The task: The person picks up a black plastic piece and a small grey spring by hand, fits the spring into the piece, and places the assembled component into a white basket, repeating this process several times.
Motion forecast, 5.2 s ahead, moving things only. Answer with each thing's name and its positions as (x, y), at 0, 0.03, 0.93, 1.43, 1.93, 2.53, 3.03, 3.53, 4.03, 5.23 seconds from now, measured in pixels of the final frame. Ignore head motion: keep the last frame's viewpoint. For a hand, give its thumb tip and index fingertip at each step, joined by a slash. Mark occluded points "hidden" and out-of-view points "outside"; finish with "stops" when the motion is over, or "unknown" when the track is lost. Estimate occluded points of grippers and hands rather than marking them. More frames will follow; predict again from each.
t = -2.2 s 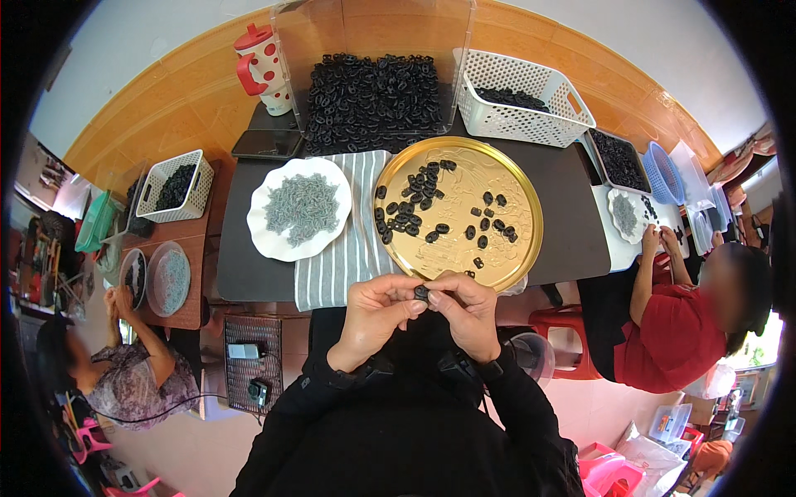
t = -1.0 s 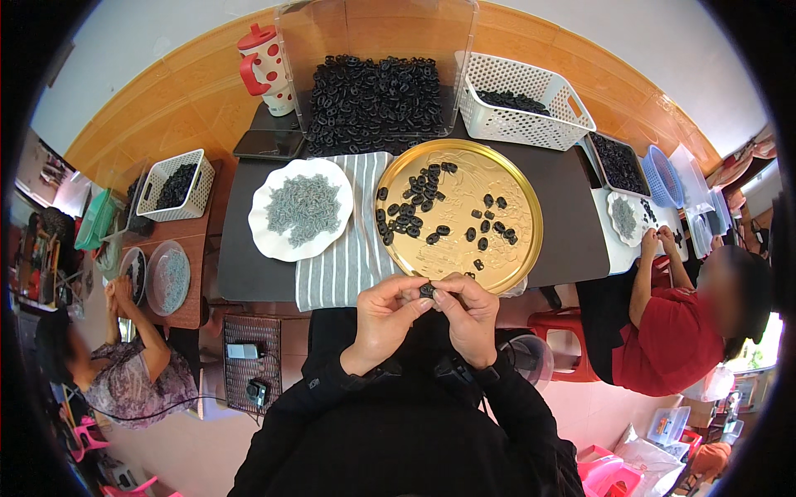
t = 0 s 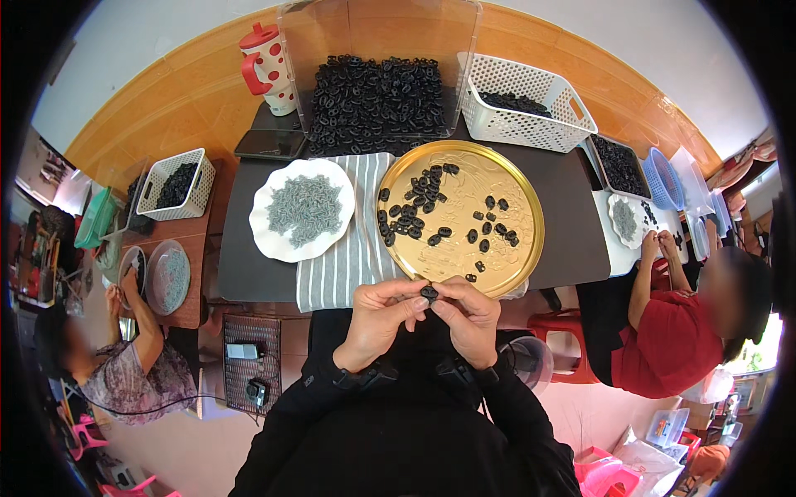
black oval plastic assembly: (429, 293) (429, 293) (423, 303) (421, 292) (444, 285) hidden hidden hidden hidden hidden
small black plastic insert: hidden hidden hidden hidden hidden hidden hidden hidden (470, 276) (447, 278)
left hand: (422, 303)/(427, 282) (422, 303)/(427, 282) (412, 308)/(416, 295) (414, 297)/(418, 280) (428, 298)/(435, 268) (401, 296)/(406, 276) (403, 300)/(409, 280) (398, 286)/(402, 270) (415, 259)/(419, 252) (436, 281)/(438, 266)
right hand: (435, 304)/(435, 284) (436, 304)/(436, 285) (433, 314)/(434, 297) (434, 306)/(434, 291) (448, 298)/(447, 282) (520, 141)/(516, 137) (459, 211)/(454, 202) (449, 213)/(449, 209) (479, 274)/(476, 269) (454, 282)/(453, 269)

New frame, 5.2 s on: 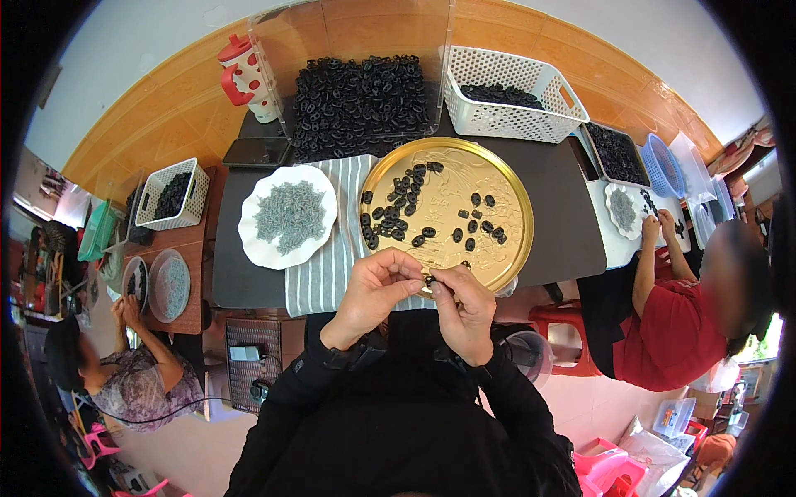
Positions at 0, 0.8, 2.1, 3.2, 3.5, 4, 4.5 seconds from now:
small black plastic insert: (430, 281) (433, 282) (455, 267) (426, 279) stops
black oval plastic shell: (418, 241) (418, 241) (425, 261) (411, 269) (413, 271) (415, 273) (418, 276)
left hand: (419, 284)/(421, 268) (428, 293)/(429, 277) (420, 269)/(427, 256) (403, 273)/(410, 258) (406, 275)/(413, 261) (409, 278)/(415, 263) (412, 283)/(419, 266)
right hand: (438, 284)/(436, 271) (440, 286)/(438, 275) (452, 275)/(457, 259) (430, 284)/(428, 271) stops

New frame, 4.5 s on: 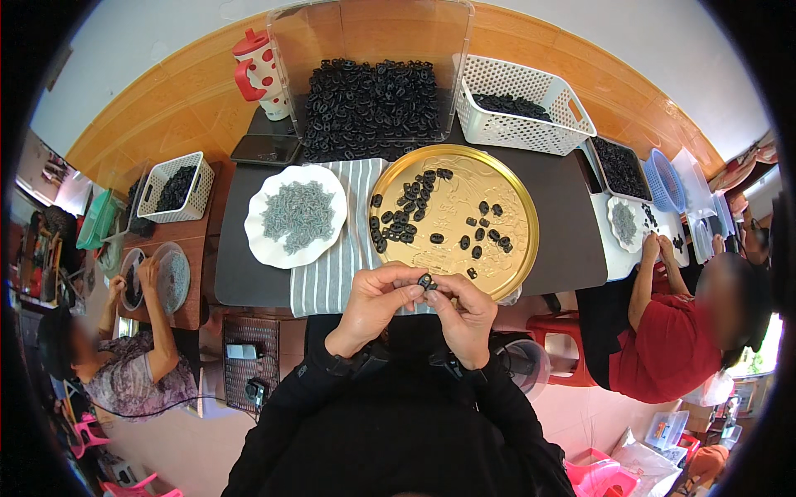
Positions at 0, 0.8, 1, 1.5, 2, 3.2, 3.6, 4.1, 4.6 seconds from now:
small black plastic insert: (432, 286) (428, 293) (429, 292) (425, 290) (427, 295) (429, 308) (428, 308) hidden hidden
black oval plastic shell: (425, 281) (424, 291) (426, 290) (425, 287) (427, 293) (427, 308) (426, 307) hidden hidden
left hand: (419, 288)/(426, 271) (418, 297)/(430, 282) (419, 298)/(431, 283) (422, 297)/(428, 279) (424, 307)/(430, 282) (424, 315)/(432, 296) (426, 315)/(433, 296) (407, 301)/(407, 267) (392, 302)/(394, 283)
right hand: (432, 292)/(431, 278) (431, 301)/(432, 295) (431, 300)/(431, 284) (432, 298)/(429, 277) (436, 302)/(432, 283) (434, 312)/(434, 298) (435, 311)/(435, 300) (488, 233)/(482, 216) (465, 192)/(457, 176)

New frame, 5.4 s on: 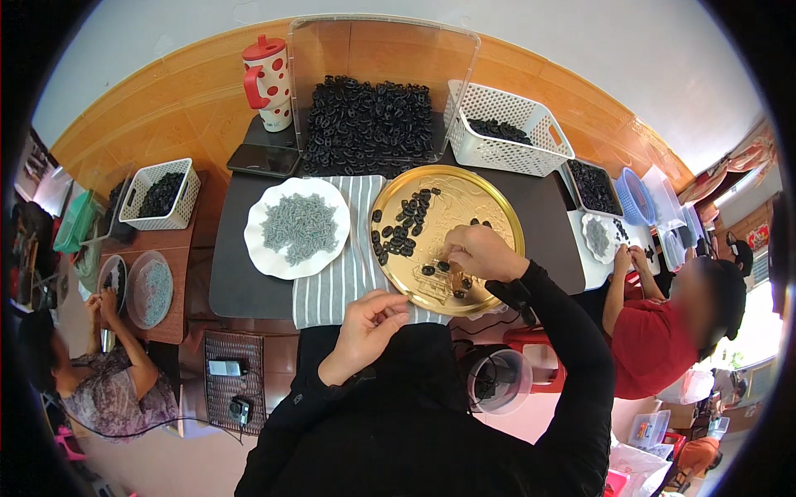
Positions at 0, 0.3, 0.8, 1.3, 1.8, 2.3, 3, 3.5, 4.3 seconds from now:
small black plastic insert: (435, 191) (435, 191) (438, 193) (453, 236) (471, 294) (474, 283) (474, 282) (461, 291) (446, 297)
left hand: (405, 317)/(409, 301) (401, 318)/(404, 303) (391, 315)/(396, 300) (411, 281)/(414, 268) (405, 288)/(397, 284) (415, 286)/(406, 285) (421, 278)/(425, 275) (436, 294)/(440, 286) (431, 301)/(434, 292)
right hand: (454, 255)/(452, 252) (432, 267)/(427, 262) (443, 198)/(440, 191) (461, 250)/(458, 245) (469, 302)/(466, 294) (472, 290)/(471, 282) (473, 290)/(470, 283) (458, 298)/(458, 285) (446, 303)/(447, 291)

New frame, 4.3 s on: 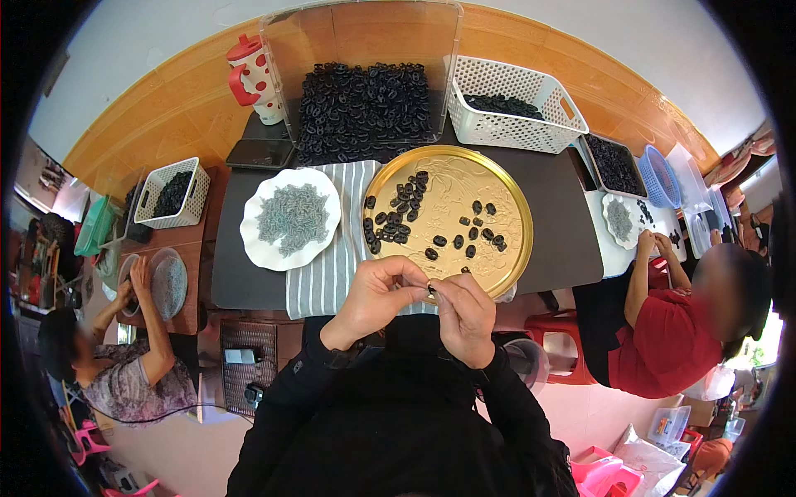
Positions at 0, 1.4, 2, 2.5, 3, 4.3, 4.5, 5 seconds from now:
small black plastic insert: (432, 288) (454, 282) (475, 279) (445, 283) (444, 267) (444, 277) (440, 278) (436, 279)
black oval plastic shell: (432, 253) (432, 253) (422, 259) (414, 265) (426, 261) (429, 269) (431, 273) (430, 277)
left hand: (424, 291)/(427, 282) (440, 294)/(447, 283) (424, 263)/(425, 256) (408, 266)/(418, 251) (420, 261)/(427, 253) (421, 271)/(432, 258) (423, 274)/(435, 260) (425, 287)/(437, 265)
right hand: (440, 293)/(438, 281) (454, 291)/(456, 280) (469, 287)/(474, 278) (449, 287)/(450, 278) (448, 273)/(451, 260) (445, 284)/(448, 273) (443, 283)/(444, 274) (438, 288)/(440, 277)

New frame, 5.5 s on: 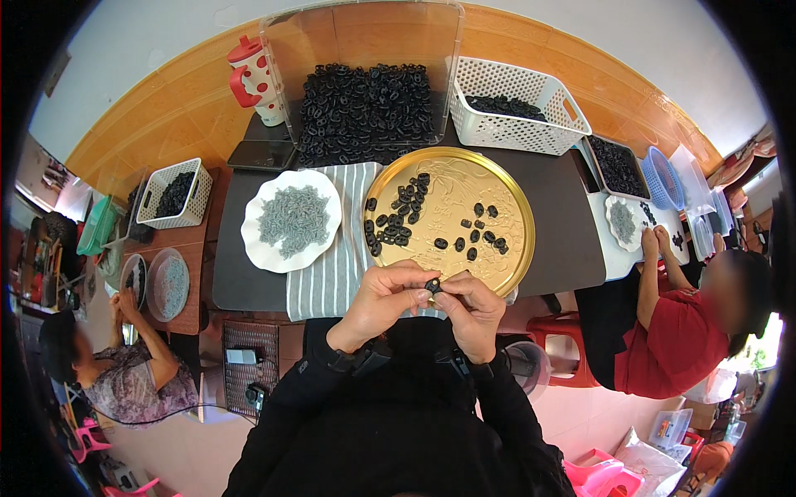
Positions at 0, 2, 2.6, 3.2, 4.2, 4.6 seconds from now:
small black plastic insert: hidden hidden hidden (481, 226) (457, 285) (457, 286)
left hand: (426, 295)/(440, 274) (429, 306)/(435, 284) (392, 301)/(396, 268) (388, 300)/(394, 278) (399, 266)/(401, 259) (423, 246)/(434, 237)
right hand: (437, 297)/(441, 285) (438, 307)/(444, 298) (537, 118)/(544, 108) (490, 229)/(492, 225) (465, 276)/(462, 279) (468, 283)/(468, 280)

